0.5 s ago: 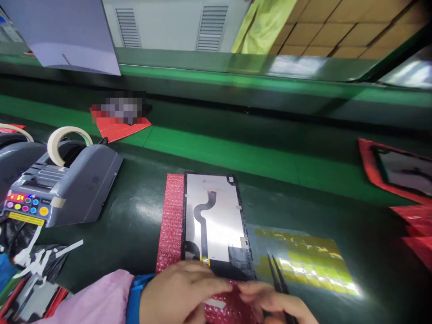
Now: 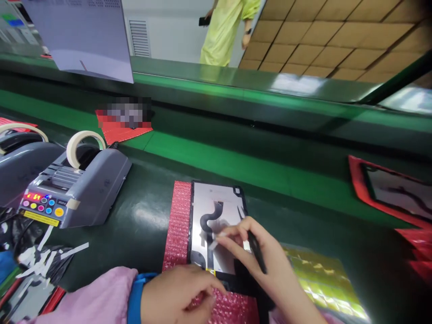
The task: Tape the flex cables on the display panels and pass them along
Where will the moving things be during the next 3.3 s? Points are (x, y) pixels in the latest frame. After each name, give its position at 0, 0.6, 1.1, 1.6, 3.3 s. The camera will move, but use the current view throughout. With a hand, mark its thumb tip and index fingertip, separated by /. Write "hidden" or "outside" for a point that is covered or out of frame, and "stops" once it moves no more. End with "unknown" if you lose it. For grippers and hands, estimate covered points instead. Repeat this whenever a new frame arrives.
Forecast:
display panel with flex cable: (219, 234) (219, 234) (218, 229) (205, 137) (170, 118)
red bubble wrap bag: (196, 261) (196, 261) (201, 256) (196, 152) (177, 132)
display panel with flex cable: (402, 193) (402, 193) (402, 193) (402, 193) (214, 221)
red bubble wrap bag: (393, 193) (393, 193) (393, 193) (393, 193) (205, 217)
black tweezers: (254, 243) (223, 217) outside outside (330, 280)
strip of white tape: (214, 244) (202, 222) hidden hidden hidden
left hand: (212, 303)/(228, 299) (195, 247)/(202, 236) (189, 280)/(211, 259) (210, 155)/(202, 142) (203, 240)/(199, 215)
right hand: (222, 239)/(247, 248) (203, 214)/(219, 218) (315, 291)/(330, 309) outside (331, 265)/(304, 253)

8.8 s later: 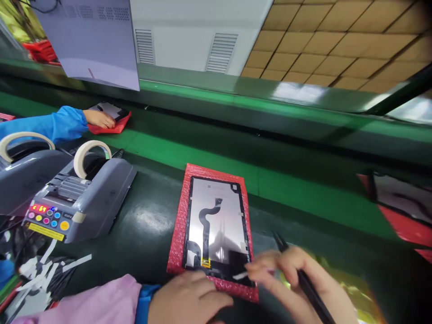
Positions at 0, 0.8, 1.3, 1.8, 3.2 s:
display panel with flex cable: (216, 227) (216, 227) (219, 228) (218, 142) (212, 127)
red bubble wrap bag: (214, 230) (214, 230) (217, 232) (217, 149) (207, 135)
display panel with flex cable: (405, 196) (405, 196) (405, 196) (405, 196) (217, 234)
red bubble wrap bag: (400, 212) (400, 212) (400, 212) (400, 212) (219, 246)
black tweezers: hidden (218, 205) (277, 222) (372, 283) (334, 297)
left hand: (225, 323)/(232, 298) (211, 259)/(211, 239) (195, 290)/(205, 242) (221, 168)/(216, 150) (206, 241)/(207, 219)

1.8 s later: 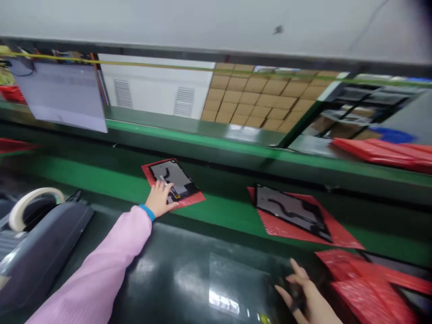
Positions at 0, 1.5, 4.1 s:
display panel with flex cable: (173, 178) (84, 170) (84, 170)
red bubble wrap bag: (173, 184) (75, 173) (75, 173)
display panel with flex cable: (292, 212) (173, 270) (176, 276)
red bubble wrap bag: (300, 221) (177, 285) (166, 295)
black tweezers: (297, 297) (276, 321) outside
left hand: (179, 200)/(174, 184) (154, 281)/(160, 255) outside
right hand: (282, 285)/(284, 272) (250, 310)/(257, 307) outside

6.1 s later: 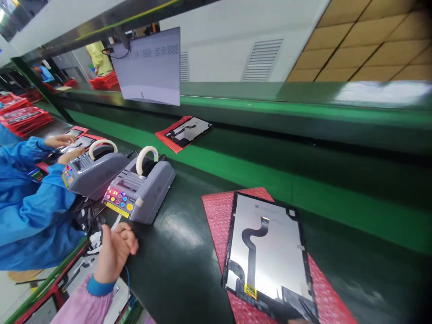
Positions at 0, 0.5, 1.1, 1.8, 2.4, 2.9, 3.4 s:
display panel with flex cable: (269, 257) (269, 257) (269, 257) (271, 255) (256, 133) (243, 133) (243, 133)
red bubble wrap bag: (267, 261) (267, 261) (267, 261) (264, 259) (256, 144) (242, 142) (242, 142)
black tweezers: hidden hidden (280, 239) (322, 225) outside outside hidden
strip of white tape: (116, 222) (255, 284) (249, 245) hidden hidden hidden hidden
left hand: (112, 224)/(132, 233) outside/(266, 316) (231, 255)/(240, 257) (243, 308)/(263, 274) (279, 159)/(275, 141) outside (392, 208)/(400, 179)

